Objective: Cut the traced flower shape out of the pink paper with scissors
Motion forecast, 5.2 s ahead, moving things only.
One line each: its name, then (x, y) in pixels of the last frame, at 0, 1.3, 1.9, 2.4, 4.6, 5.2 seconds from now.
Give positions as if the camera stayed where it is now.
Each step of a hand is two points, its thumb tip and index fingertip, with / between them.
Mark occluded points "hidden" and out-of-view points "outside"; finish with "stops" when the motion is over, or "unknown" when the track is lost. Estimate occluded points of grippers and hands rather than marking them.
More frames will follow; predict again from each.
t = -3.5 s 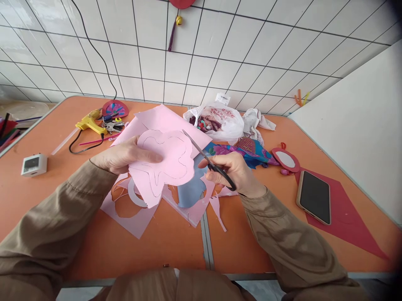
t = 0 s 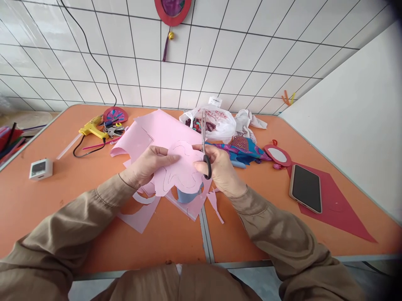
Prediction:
pink paper flower cutout: (178, 169) (176, 152) (179, 153) (179, 160) (185, 161) (184, 161)
black-handled scissors: (205, 150) (205, 146) (205, 152) (202, 150) (216, 142) (216, 141)
left hand: (184, 156)/(180, 162) (171, 141)/(169, 149) (174, 147)/(173, 153) (178, 151)/(173, 156) (181, 156)/(179, 157) (182, 156)/(177, 159)
right hand: (192, 165)/(189, 151) (199, 149)/(196, 155) (188, 165)/(193, 159) (194, 166)/(193, 158) (199, 155)/(201, 143) (200, 155)/(200, 143)

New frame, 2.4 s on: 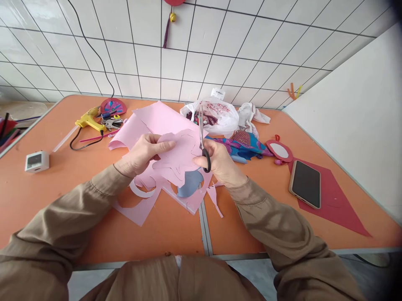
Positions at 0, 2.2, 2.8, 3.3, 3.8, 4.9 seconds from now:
pink paper flower cutout: (180, 154) (185, 155) (185, 155) (184, 154) (183, 160) (178, 141)
black-handled scissors: (203, 144) (219, 135) (218, 134) (212, 138) (208, 143) (210, 140)
left hand: (179, 144)/(173, 150) (182, 150)/(179, 151) (182, 150)/(177, 153) (181, 149)/(176, 154) (184, 158)/(186, 154) (177, 143)/(177, 142)
right hand: (194, 160)/(194, 152) (201, 148)/(203, 136) (201, 149)/(202, 137) (195, 153)/(197, 141) (192, 159)/(192, 145) (191, 152)/(195, 144)

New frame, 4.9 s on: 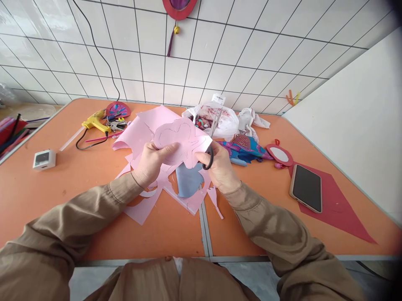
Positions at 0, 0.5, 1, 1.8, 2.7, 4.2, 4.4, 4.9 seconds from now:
pink paper flower cutout: (180, 142) (190, 156) (192, 158) (171, 130) (170, 125) (174, 132) (178, 135) (181, 138)
black-handled scissors: (211, 141) (222, 132) (215, 138) (209, 138) (190, 162) (180, 173) stops
left hand: (179, 143)/(179, 143) (188, 155)/(188, 150) unknown
right hand: (192, 153)/(196, 146) (204, 150)/(207, 136) (198, 153)/(205, 144) (197, 145)/(199, 141) (187, 171)/(189, 161) (195, 162)/(191, 163) (197, 152)/(195, 159) (191, 152)/(196, 162)

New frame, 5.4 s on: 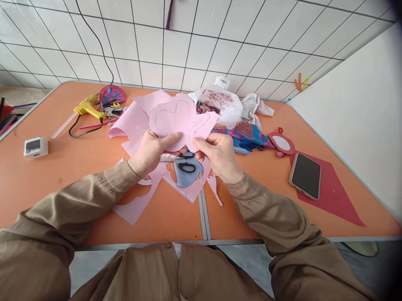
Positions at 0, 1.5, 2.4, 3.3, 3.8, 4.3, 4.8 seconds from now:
left hand: (186, 134)/(183, 134) (187, 135)/(183, 135) (180, 129)/(183, 132) (172, 125)/(173, 125) stops

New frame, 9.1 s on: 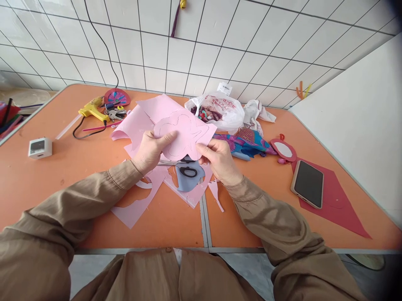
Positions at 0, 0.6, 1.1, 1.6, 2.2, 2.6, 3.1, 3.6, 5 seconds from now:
pink paper flower cutout: (183, 135) (183, 135) (184, 135) (191, 161) (190, 168) (191, 169) (191, 169) (192, 158) (189, 159)
left hand: (178, 131)/(177, 130) (178, 132)/(178, 129) (181, 135)/(181, 133) (190, 158)/(192, 154) (191, 165)/(190, 165) (191, 167)/(188, 167) (191, 168)/(188, 167) (194, 153)/(181, 160) (183, 138)/(166, 149)
right hand: (194, 145)/(199, 156) (194, 144)/(197, 156) (193, 144)/(196, 153) (207, 137)/(203, 146) (194, 156)/(209, 160) (194, 153)/(216, 158) (194, 153)/(212, 161) (201, 142)/(202, 150) (206, 133)/(209, 151)

